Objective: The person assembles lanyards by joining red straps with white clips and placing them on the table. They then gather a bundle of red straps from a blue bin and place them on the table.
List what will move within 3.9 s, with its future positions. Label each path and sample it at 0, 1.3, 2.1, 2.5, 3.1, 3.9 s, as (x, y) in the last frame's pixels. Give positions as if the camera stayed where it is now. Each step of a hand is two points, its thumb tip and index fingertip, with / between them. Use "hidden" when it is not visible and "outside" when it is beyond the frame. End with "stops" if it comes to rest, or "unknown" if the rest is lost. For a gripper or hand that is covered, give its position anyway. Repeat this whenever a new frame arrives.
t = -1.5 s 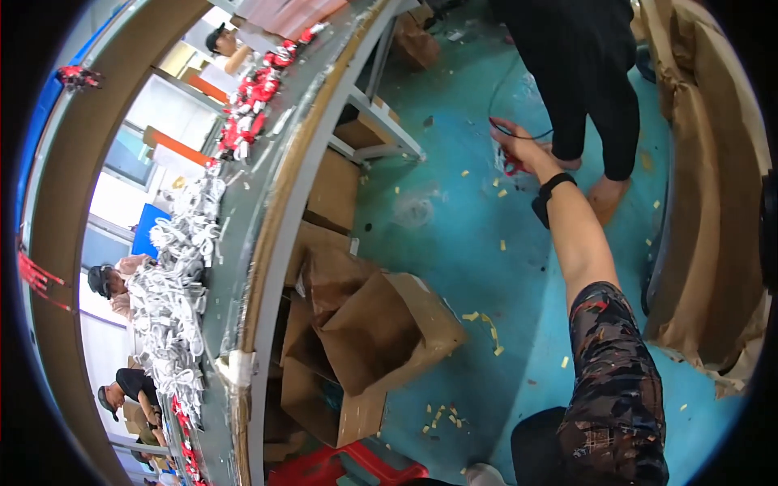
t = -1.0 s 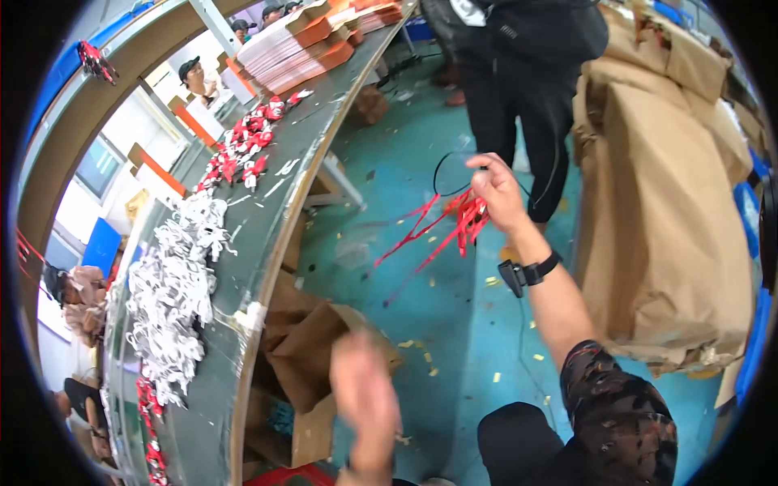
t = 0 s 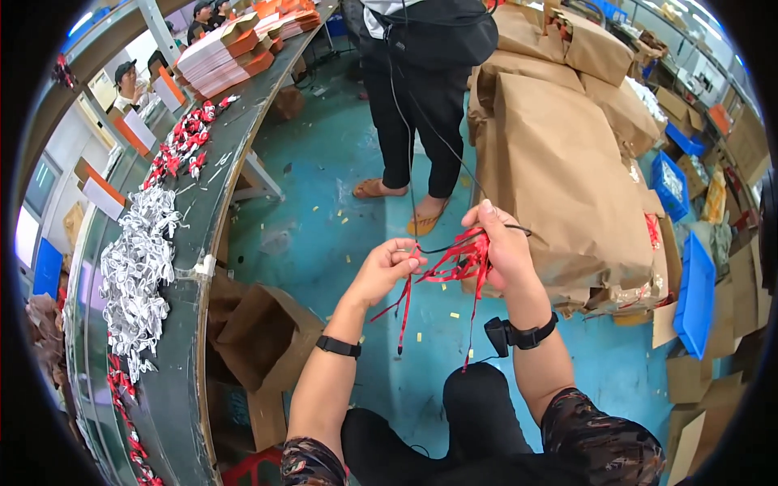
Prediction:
bunch of red lanyards: (464, 260) (644, 388) (598, 381) hidden hidden hidden
right hand: (486, 200)/(468, 222) (628, 385)/(631, 383) (595, 376)/(602, 372) unknown

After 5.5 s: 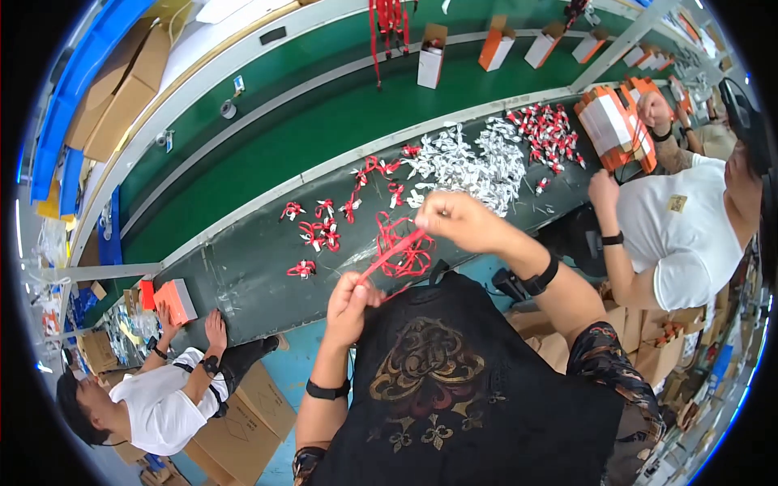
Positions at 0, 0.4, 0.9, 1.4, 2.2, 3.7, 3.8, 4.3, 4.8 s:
red lanyard: (391, 253) (345, 286) (361, 279) (350, 273) (370, 291) (312, 247) (313, 248) (264, 259) (279, 252)
small white bundled cable: hidden hidden (377, 226) (360, 271) (393, 318) (309, 246) (310, 247) (263, 257) (277, 252)
left hand: (367, 284)/(375, 292) (353, 296)/(350, 293) (364, 284)/(359, 275) (342, 272)/(342, 243) (350, 271)/(349, 269) (312, 238)/(315, 236) (312, 239)/(315, 238) (266, 251)/(263, 246) (294, 282)/(286, 273)
right hand: (417, 223)/(433, 231) (432, 230)/(437, 220) (384, 236)/(397, 227) (361, 289)/(363, 271) (400, 294)/(396, 291) (331, 253)/(314, 252) (340, 271)/(316, 271) (411, 264)/(399, 256) (419, 257)/(421, 251)

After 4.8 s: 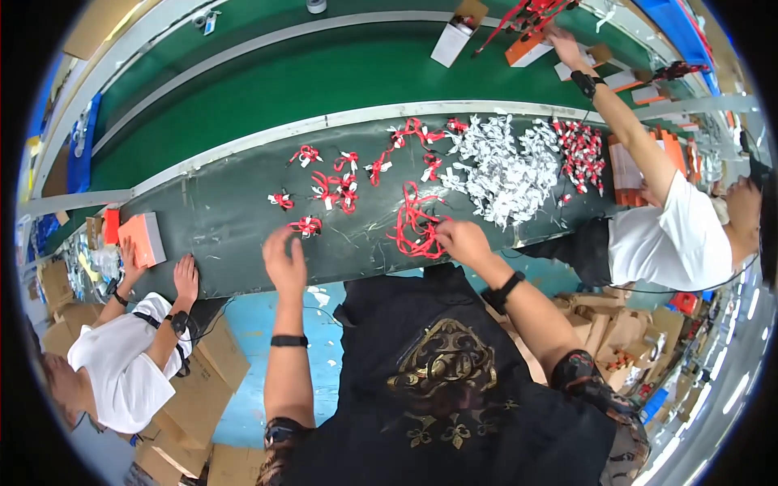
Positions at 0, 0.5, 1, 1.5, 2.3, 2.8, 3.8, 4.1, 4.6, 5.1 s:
red lanyard: hidden (399, 221) (464, 268) (472, 259) (471, 228) (360, 276) (440, 257) (433, 249) (452, 264) (428, 272)
small white bundled cable: hidden hidden hidden hidden hidden hidden (458, 241) (436, 237) (459, 265) (422, 270)
small white bundled cable: hidden hidden hidden hidden hidden hidden (463, 225) (492, 199) hidden hidden
left hand: (295, 241)/(287, 230) (361, 301)/(358, 293) (461, 268)/(461, 247) (451, 250)/(453, 239) (400, 257)/(406, 258) (369, 277)/(364, 274) (453, 256)/(454, 254) (438, 249)/(436, 256) (448, 267)/(448, 261) (419, 260)/(414, 250)
right hand: (439, 239)/(441, 233) (401, 217)/(401, 212) (478, 282)/(475, 274) (473, 294)/(474, 268) (550, 204)/(550, 194) (448, 180)/(446, 176) (475, 245)/(473, 220) (500, 204)/(496, 191) (472, 263)/(460, 249) (433, 263)/(426, 261)

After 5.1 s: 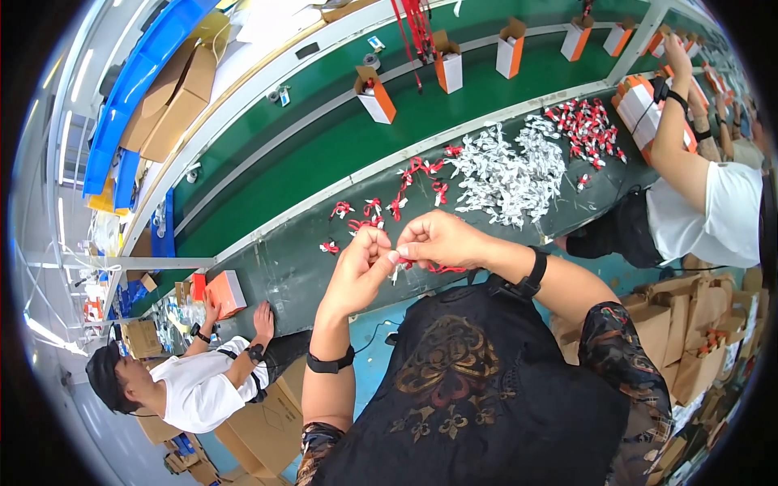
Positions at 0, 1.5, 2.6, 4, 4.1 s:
red lanyard: (402, 262) (373, 249) (406, 230) hidden hidden
small white bundled cable: (396, 261) (364, 256) (399, 226) hidden hidden
left hand: (393, 254)/(387, 247) (377, 252)/(380, 250) (393, 227)/(407, 228) (349, 264)/(359, 262) (344, 265)/(354, 264)
right hand: (402, 253)/(401, 255) (379, 255)/(374, 247) (419, 240)/(422, 235) (472, 62)/(469, 61) (470, 54)/(467, 50)

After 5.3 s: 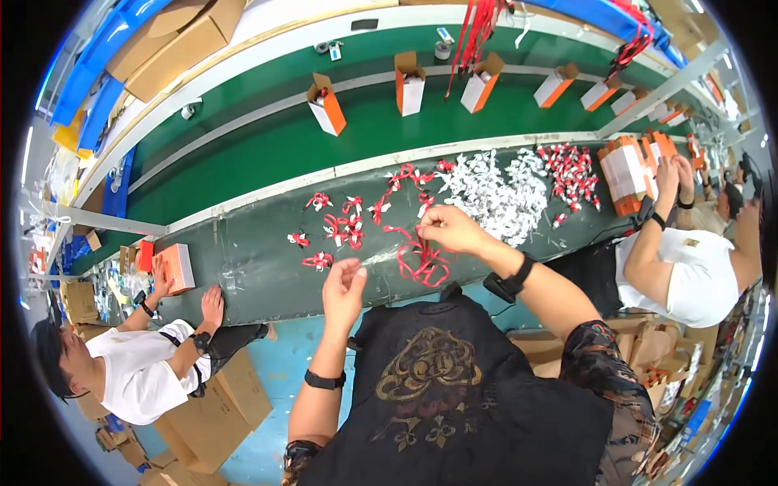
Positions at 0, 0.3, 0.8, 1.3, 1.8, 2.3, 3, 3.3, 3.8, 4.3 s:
red lanyard: (407, 237) (431, 220) (460, 204) (371, 268) (398, 266) (404, 272) (399, 231) (414, 267) (402, 226) (387, 213)
small white bundled cable: hidden hidden hidden hidden (431, 208) (394, 287) (409, 229) (414, 284) (401, 231) hidden
left hand: (364, 272)/(357, 262) (429, 230)/(424, 201) (414, 236)/(423, 243) (375, 286)/(376, 285) (395, 290)/(391, 284) (387, 262)/(386, 265) (409, 242)/(413, 246) (406, 249)/(405, 250) (392, 222)/(391, 217) (382, 213)/(390, 206)
right hand: (421, 234)/(425, 234) (434, 207)/(441, 218) (513, 172)/(503, 176) (441, 234)/(436, 224) (441, 211)/(445, 210) (408, 262)/(406, 273) (423, 247)/(429, 245) (421, 260)/(422, 266) (416, 224)/(414, 215) (407, 221)/(407, 212)

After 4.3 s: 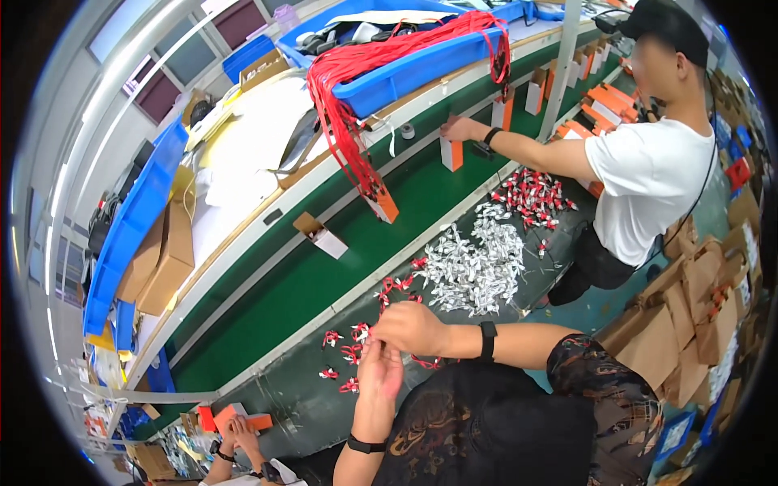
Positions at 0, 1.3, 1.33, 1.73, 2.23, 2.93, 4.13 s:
red lanyard: (371, 339) (400, 327) (398, 328) (402, 324) (455, 196) hidden hidden
small white bundled cable: hidden (401, 334) (400, 335) (409, 338) (451, 207) hidden hidden
left hand: (371, 337)/(375, 329) (401, 337)/(404, 332) (399, 337)/(402, 333) (398, 335)/(404, 332) (417, 341)/(414, 338) (393, 396)/(393, 398) (393, 414)/(387, 407)
right hand: (384, 342)/(380, 336) (404, 329)/(407, 321) (405, 331)/(407, 323) (420, 334)/(410, 328) (463, 200)/(460, 200) (503, 120)/(508, 119) (443, 354)/(442, 351)

